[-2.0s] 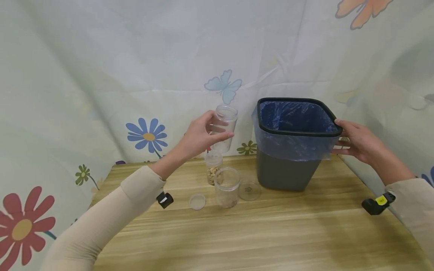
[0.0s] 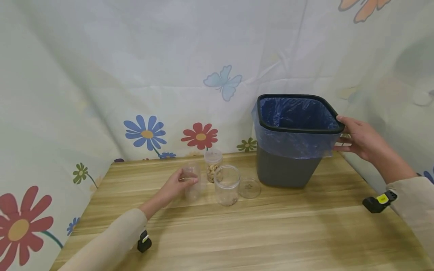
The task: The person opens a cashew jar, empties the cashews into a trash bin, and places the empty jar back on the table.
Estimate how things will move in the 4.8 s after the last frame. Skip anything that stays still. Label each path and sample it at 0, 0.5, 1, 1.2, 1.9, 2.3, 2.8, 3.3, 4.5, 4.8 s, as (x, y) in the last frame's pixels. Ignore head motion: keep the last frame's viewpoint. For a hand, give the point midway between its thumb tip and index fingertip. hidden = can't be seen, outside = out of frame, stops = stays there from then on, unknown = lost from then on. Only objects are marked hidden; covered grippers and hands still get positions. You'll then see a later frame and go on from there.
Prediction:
empty narrow clear jar: (192, 181) (195, 169) (189, 166) (189, 165) (184, 159) stops
clear jar of cashews: (213, 167) (213, 167) (213, 167) (213, 167) (213, 167) (213, 167) (213, 167) (213, 167) (211, 171) (206, 178)
clear cashew jar lid: (213, 155) (213, 155) (213, 155) (213, 155) (213, 155) (213, 155) (213, 155) (213, 155) (211, 160) (205, 166)
left hand: (193, 174) (193, 164) (189, 161) (189, 160) (178, 152) (176, 153) (190, 168) (199, 168) (209, 162) (207, 168)
right hand: (325, 119) (327, 119) (327, 119) (327, 119) (331, 116) (318, 108) (254, 137) (224, 154) (198, 153) (195, 163)

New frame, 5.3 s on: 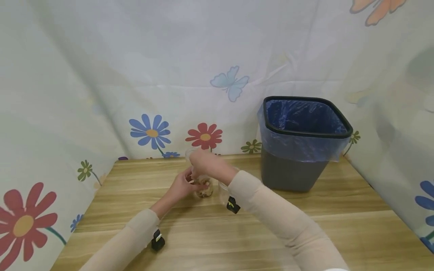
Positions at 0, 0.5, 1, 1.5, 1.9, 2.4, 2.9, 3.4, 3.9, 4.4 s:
clear jar of cashews: (203, 185) (202, 188) (203, 192) (203, 197) (203, 204) (197, 192) stops
clear cashew jar lid: (199, 173) (198, 175) (198, 178) (198, 184) (199, 191) (194, 178) stops
left hand: (202, 175) (203, 180) (202, 187) (202, 195) (202, 201) (197, 187) stops
right hand: (191, 170) (195, 177) (191, 183) (192, 192) (193, 198) (181, 173) (188, 177) (189, 177) (185, 179) (188, 177)

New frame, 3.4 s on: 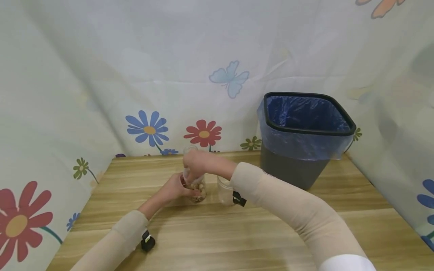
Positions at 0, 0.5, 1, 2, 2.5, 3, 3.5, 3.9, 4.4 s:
clear cashew jar lid: (193, 177) (192, 176) (193, 179) (194, 177) (193, 177) (194, 176) (193, 177) (193, 173) (200, 161)
right hand: (187, 175) (183, 178) (186, 175) (179, 174) (188, 178) (179, 171) (186, 177) (188, 176) (199, 163)

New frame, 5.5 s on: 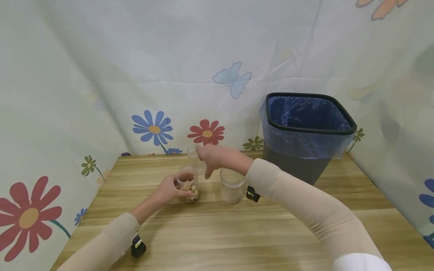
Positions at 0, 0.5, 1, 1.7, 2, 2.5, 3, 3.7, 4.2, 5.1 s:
clear jar of cashews: (188, 186) (176, 188) (171, 187) stops
left hand: (192, 183) (181, 185) (174, 183) stops
right hand: (198, 168) (194, 183) (195, 185) (193, 189) (182, 176) (192, 151) (239, 124) (335, 110) (344, 120) (339, 121)

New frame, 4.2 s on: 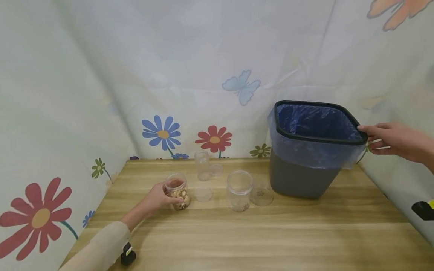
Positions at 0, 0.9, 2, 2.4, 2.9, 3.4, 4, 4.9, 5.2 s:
clear jar of cashews: (178, 192) (177, 192) (179, 190) (179, 174) (188, 156) (201, 138) (212, 116) (229, 112) hidden
left hand: (181, 188) (182, 188) (182, 186) (182, 170) (191, 152) (203, 138) (215, 115) (231, 115) unknown

